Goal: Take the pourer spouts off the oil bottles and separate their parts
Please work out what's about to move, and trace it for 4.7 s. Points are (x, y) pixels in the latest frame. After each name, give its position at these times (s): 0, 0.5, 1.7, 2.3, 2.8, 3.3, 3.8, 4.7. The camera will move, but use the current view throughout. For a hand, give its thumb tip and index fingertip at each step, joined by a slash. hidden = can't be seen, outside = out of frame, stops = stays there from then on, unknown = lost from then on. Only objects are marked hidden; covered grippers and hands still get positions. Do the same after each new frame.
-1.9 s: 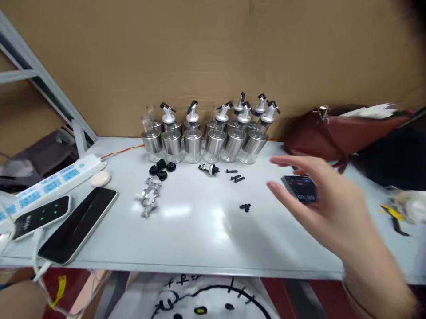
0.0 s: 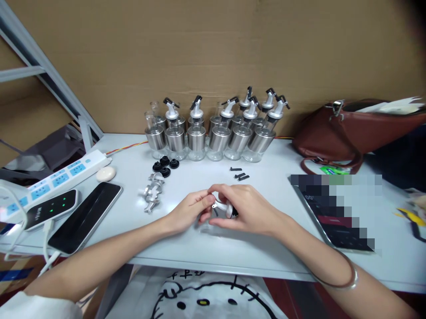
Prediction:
silver pourer spout with black lever and stopper: (222, 210) (224, 212) (214, 192) (214, 191) (210, 194) (211, 199) (212, 199) (205, 198)
left hand: (218, 194)/(213, 209) (220, 197)/(216, 209) (208, 183)/(205, 195) (214, 192)/(209, 192) (217, 195)/(206, 183) (217, 201)/(219, 180) (221, 206)/(228, 198) (215, 211)/(209, 189)
right hand: (208, 222)/(210, 196) (211, 223)/(213, 197) (216, 201)/(230, 206) (217, 200)/(228, 209) (214, 204)/(223, 218) (212, 209)/(216, 217) (209, 213)/(218, 219) (210, 205)/(203, 185)

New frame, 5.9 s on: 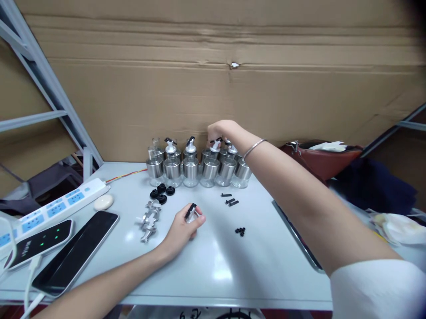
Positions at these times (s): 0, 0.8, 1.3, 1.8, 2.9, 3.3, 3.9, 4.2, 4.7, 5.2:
silver pourer spout with black lever and stopper: (192, 214) (178, 197) (210, 181) (214, 188) (214, 199) (205, 194) (222, 151) (215, 154) (215, 147) (215, 147)
glass oil bottle with steel sleeve: (208, 152) (224, 183) (217, 233) (215, 237) (212, 248) (209, 231) (212, 175) (209, 175) (211, 169) (211, 169)
steel-sleeved oil bottle with pourer: (210, 167) (210, 167) (210, 167) (210, 167) (210, 167) (210, 167) (210, 167) (209, 160) (210, 156) (210, 156)
left hand: (206, 215)/(198, 216) (188, 202)/(181, 195) (211, 182)/(214, 181) (214, 191)/(218, 187) (210, 212)/(215, 198) (200, 210)/(205, 188) (216, 222)/(212, 199) (218, 224)/(212, 202) (219, 230)/(216, 212) unknown
right hand: (197, 139)/(205, 138) (266, 149)/(251, 151) (223, 203)/(214, 183) (220, 208)/(215, 181) (206, 220)/(218, 206) (201, 212)/(207, 199) (212, 161)/(222, 159) (207, 161)/(216, 162) (277, 186)/(268, 178) (370, 252)/(369, 255)

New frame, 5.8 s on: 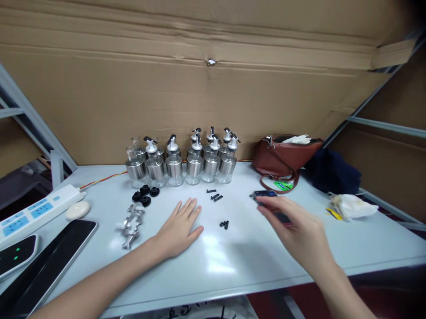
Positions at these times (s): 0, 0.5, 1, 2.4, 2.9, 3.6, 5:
thin black spout lever: (258, 201) (197, 207) (194, 209) (194, 216) hidden hidden (187, 214)
silver spout body: (136, 210) (136, 210) (136, 210) (153, 197) (193, 204) (190, 219) (193, 225)
left hand: (203, 228)/(201, 208) (191, 208)/(191, 211) (180, 204)/(180, 202) (156, 191)/(154, 196) (189, 207)/(184, 209) (198, 228)/(196, 218) (199, 228)/(192, 231)
right hand: (262, 208)/(256, 201) (199, 211)/(192, 209) (201, 215)/(199, 219) (200, 223)/(196, 227) (200, 214)/(197, 212) (222, 217)/(220, 219) (196, 228)/(201, 218)

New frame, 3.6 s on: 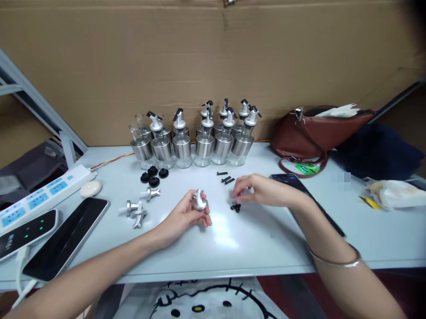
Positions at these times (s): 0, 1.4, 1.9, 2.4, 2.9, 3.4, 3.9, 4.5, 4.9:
silver spout body: (199, 201) (201, 208) (204, 210) (208, 216) (207, 191) (208, 191) (211, 187) (210, 193) (210, 195)
black ribbed stopper: (163, 173) (163, 173) (163, 173) (163, 173) (163, 173) (164, 173) (185, 181) (196, 192) (195, 195)
left hand: (208, 211)/(205, 201) (209, 212)/(201, 213) (210, 216)/(210, 213) (209, 212)/(212, 214) (160, 172)/(162, 172) (161, 172)/(162, 174) (178, 179)/(176, 183) (192, 189)/(188, 193) (193, 192)/(187, 195)
right hand: (234, 201)/(231, 202) (205, 211)/(211, 201) (207, 218)/(202, 206) (209, 229)/(208, 215) (213, 194)/(214, 188) (214, 192)/(214, 188) (215, 192)/(216, 185) (211, 198)/(213, 196) (213, 201)/(216, 201)

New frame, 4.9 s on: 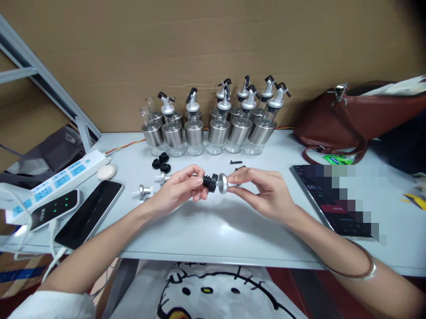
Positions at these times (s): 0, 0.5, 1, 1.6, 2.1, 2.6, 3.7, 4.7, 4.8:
silver spout body: (226, 183) (225, 184) (224, 185) (222, 183) (221, 185) (219, 188) (215, 189) (213, 186) (213, 183)
black ribbed stopper: (210, 183) (211, 183) (215, 185) (215, 186) (216, 189) (215, 192) (214, 196) (213, 192) (213, 191)
left hand: (206, 179)/(199, 183) (207, 179)/(201, 181) (210, 186)/(203, 189) (209, 186)/(204, 183) (218, 190)/(212, 185) (218, 196)/(211, 192) (215, 205)/(211, 194) (208, 201)/(209, 190) (208, 198)/(211, 186)
right hand: (227, 190)/(231, 190) (228, 189)/(228, 194) (226, 191)/(230, 196) (222, 184)/(218, 183) (221, 187)/(217, 181) (219, 199)/(215, 187) (221, 205)/(219, 197) (215, 204)/(218, 195) (213, 202)/(218, 192)

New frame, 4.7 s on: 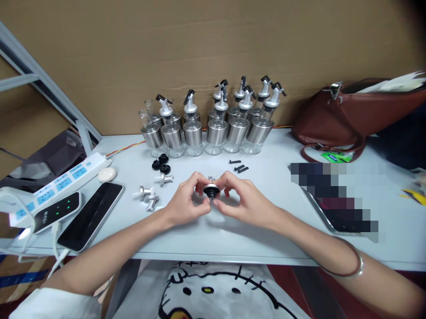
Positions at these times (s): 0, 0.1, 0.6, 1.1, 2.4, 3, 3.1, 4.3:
silver spout body: (212, 185) (212, 182) (214, 182) (215, 177) (216, 184) (210, 183) stops
thin black spout lever: (243, 169) (243, 169) (243, 169) hidden (219, 174) (211, 176) (211, 176) (211, 172)
left hand: (208, 201)/(208, 189) (207, 198)/(210, 185) (215, 198)/(216, 184) (212, 193)/(221, 180) (218, 202)/(224, 190) (216, 201)/(218, 188) (215, 202)/(219, 189) (211, 195)/(210, 172)
right hand: (214, 203)/(217, 194) (212, 202)/(217, 191) (217, 196)/(219, 192) (234, 169)/(230, 172) (223, 178)/(225, 182) (213, 197)/(218, 185) (214, 195)/(218, 189) (214, 193)/(215, 181)

